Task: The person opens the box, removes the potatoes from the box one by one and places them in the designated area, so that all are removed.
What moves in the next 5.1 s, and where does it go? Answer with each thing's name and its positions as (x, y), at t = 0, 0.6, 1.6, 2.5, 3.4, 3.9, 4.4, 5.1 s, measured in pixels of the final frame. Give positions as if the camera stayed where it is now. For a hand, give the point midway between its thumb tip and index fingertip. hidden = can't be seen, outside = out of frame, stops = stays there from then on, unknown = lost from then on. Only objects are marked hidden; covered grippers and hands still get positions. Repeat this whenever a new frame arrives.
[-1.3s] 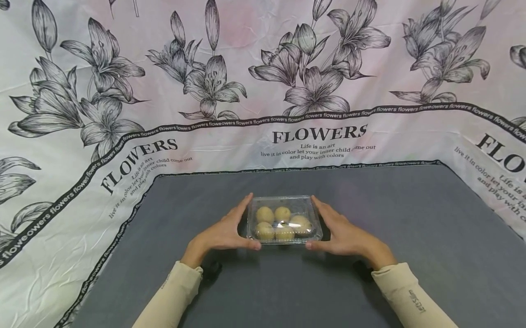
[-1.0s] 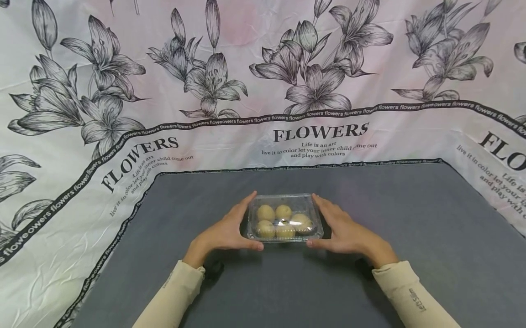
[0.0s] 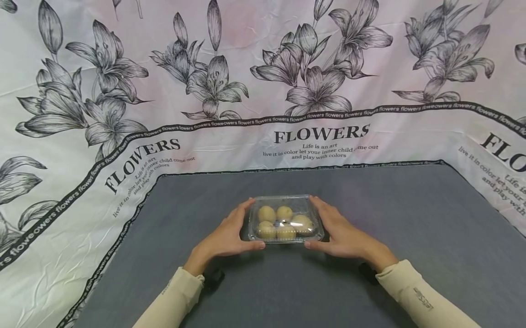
right hand: (311, 218) (308, 219) (309, 219) (310, 219) (312, 218) (314, 207) (316, 197) (316, 189)

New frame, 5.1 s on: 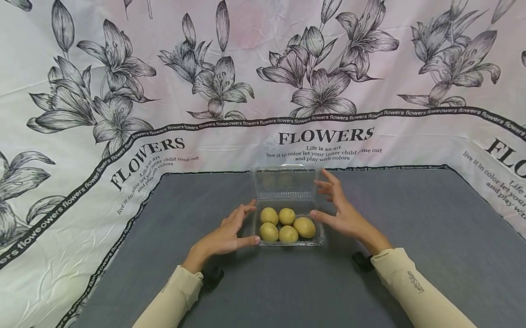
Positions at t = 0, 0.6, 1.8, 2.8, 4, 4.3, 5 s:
right hand: (320, 190) (320, 187) (314, 184) (313, 194) (320, 195) (314, 206) (307, 223)

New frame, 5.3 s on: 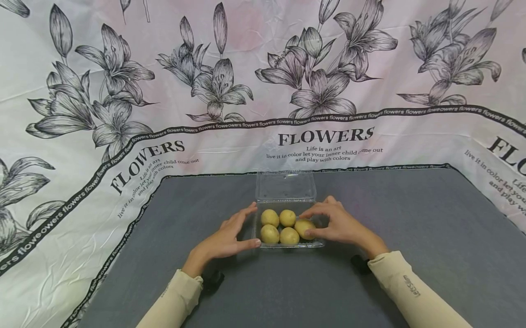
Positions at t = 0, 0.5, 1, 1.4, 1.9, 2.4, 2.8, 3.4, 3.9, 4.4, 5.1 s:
oval yellow potato: (306, 229) (306, 229) (306, 229) (306, 229) (305, 230) (305, 229) (305, 226) (306, 220) (313, 214) (321, 209) (333, 208)
right hand: (306, 227) (304, 228) (302, 228) (303, 228) (302, 227) (303, 228) (303, 225) (305, 220) (312, 213) (321, 208) (333, 206)

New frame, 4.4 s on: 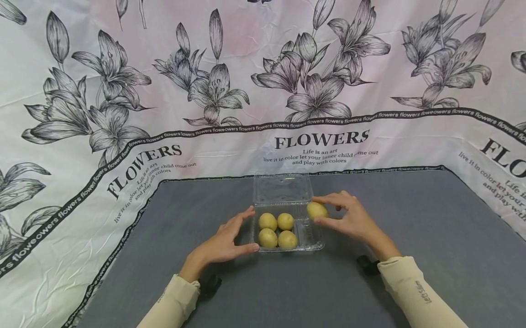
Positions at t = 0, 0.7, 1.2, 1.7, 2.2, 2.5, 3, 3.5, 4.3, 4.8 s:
oval yellow potato: (317, 211) (329, 210) (334, 214) stops
right hand: (317, 210) (329, 208) (334, 212) (335, 214) (334, 215) (334, 215) (332, 216) (329, 209) (313, 213) (300, 221)

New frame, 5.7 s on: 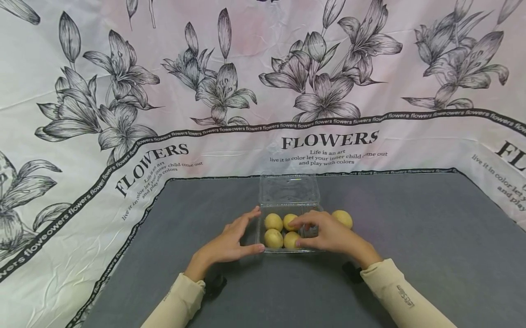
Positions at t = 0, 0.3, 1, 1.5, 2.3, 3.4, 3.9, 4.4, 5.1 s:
round yellow potato: (293, 241) (293, 241) (293, 241) (293, 241) (292, 239) (297, 229) (309, 218) (329, 207) (343, 203)
right hand: (296, 234) (296, 236) (292, 237) (291, 238) (291, 238) (298, 227) (309, 217) (329, 203) (343, 200)

